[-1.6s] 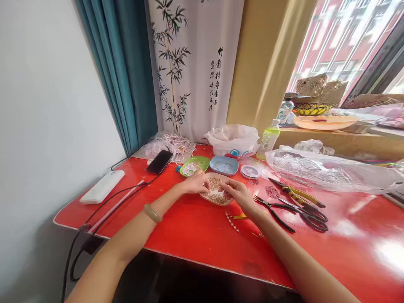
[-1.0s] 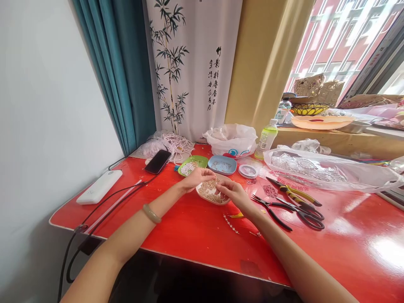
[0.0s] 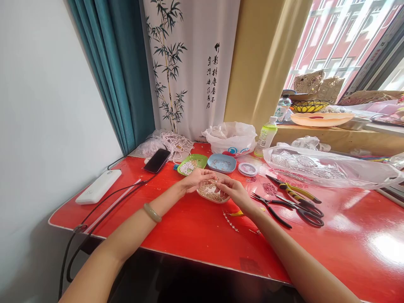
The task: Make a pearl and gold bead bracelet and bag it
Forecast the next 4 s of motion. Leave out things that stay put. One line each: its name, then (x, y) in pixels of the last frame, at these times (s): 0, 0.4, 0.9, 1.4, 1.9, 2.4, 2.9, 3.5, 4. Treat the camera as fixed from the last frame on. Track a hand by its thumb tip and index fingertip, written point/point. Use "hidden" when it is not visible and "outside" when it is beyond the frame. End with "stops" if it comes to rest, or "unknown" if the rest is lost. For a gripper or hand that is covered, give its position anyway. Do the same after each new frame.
left hand: (214, 177)/(215, 178) (215, 175)/(215, 179) (214, 174)/(215, 177) (188, 169)/(190, 169) (191, 173)/(193, 172) (201, 167)/(201, 167) (214, 175)/(214, 173) (215, 177)/(214, 175) (216, 180)/(215, 178)

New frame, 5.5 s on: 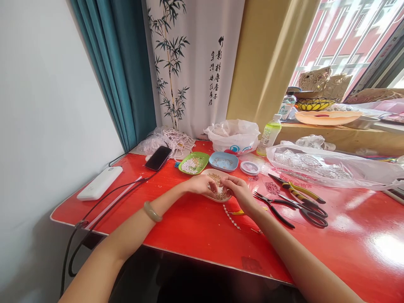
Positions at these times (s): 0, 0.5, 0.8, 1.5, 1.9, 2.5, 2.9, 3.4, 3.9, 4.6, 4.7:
left hand: (214, 197)/(218, 195) (217, 188)/(218, 189) (218, 178)/(218, 179) (219, 179)/(219, 177) (218, 179)/(219, 177) (219, 185)/(218, 184) (197, 166)/(199, 166) (192, 171)/(193, 171) (200, 169)/(200, 168) (216, 175)/(216, 172) (216, 175)/(217, 173)

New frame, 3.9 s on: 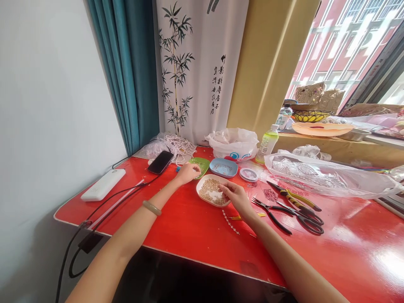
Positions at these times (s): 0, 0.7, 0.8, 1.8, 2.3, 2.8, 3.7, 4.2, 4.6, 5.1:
left hand: (200, 174)/(201, 173) (216, 179)/(217, 177) (216, 180)/(217, 178) (217, 182)/(218, 179) (217, 183)/(219, 180) (217, 182)/(219, 180) (217, 183)/(220, 180) stops

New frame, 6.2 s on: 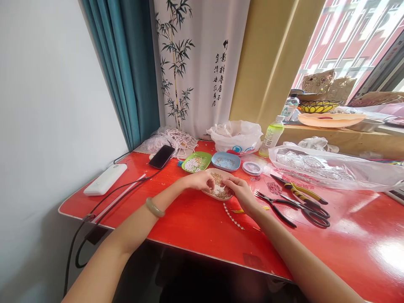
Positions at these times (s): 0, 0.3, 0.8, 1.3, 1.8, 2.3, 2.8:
left hand: (209, 192)/(213, 193) (210, 188)/(212, 190) (207, 193)/(212, 192) (217, 178)/(217, 178) (221, 177)/(223, 176) (221, 177)/(222, 175) (221, 174)/(220, 173)

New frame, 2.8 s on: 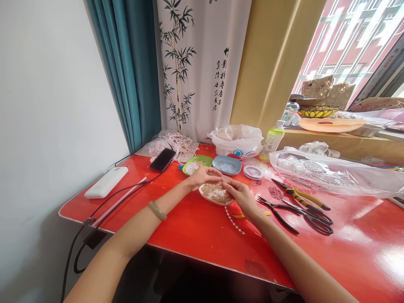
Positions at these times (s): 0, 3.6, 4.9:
black charging cable: (100, 206) hidden (130, 229)

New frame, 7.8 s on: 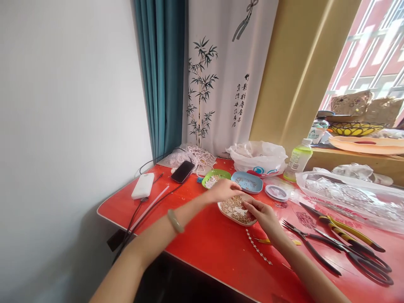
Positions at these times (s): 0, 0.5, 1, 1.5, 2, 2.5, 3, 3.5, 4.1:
left hand: (241, 192)/(240, 191) (244, 197)/(244, 200) (244, 197)/(242, 199) (245, 195)/(243, 198) (236, 191)/(234, 194) (227, 203)/(232, 201) (231, 210)/(231, 212) (236, 200)/(236, 197) (212, 178)/(215, 178)
right hand: (244, 201)/(242, 207) (244, 201)/(242, 205) (246, 201)/(242, 204) (246, 202)/(245, 208) (246, 206)/(246, 209) (246, 205)/(246, 210) (252, 199)/(250, 202) stops

